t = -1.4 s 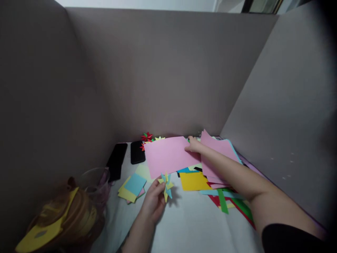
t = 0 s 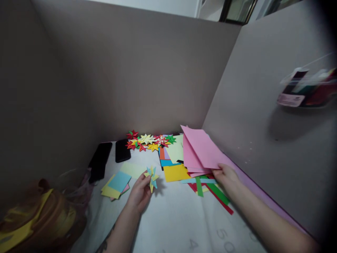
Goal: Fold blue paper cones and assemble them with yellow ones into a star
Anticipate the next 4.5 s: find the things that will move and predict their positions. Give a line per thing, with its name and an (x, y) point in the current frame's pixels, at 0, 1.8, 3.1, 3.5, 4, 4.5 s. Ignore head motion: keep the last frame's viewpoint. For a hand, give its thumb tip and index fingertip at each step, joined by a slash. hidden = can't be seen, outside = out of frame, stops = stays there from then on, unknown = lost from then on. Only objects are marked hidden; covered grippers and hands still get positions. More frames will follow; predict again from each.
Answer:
blue and yellow paper star: (152, 178) (151, 142) stops
stack of small blue, yellow and pink paper squares: (117, 185) (117, 185) (117, 185) (117, 185) (121, 183) (125, 179)
left hand: (154, 176)/(152, 171) (152, 174)/(148, 174) (162, 161)/(159, 162) (179, 148)/(177, 152) (119, 199)/(117, 173) (124, 188)/(118, 172)

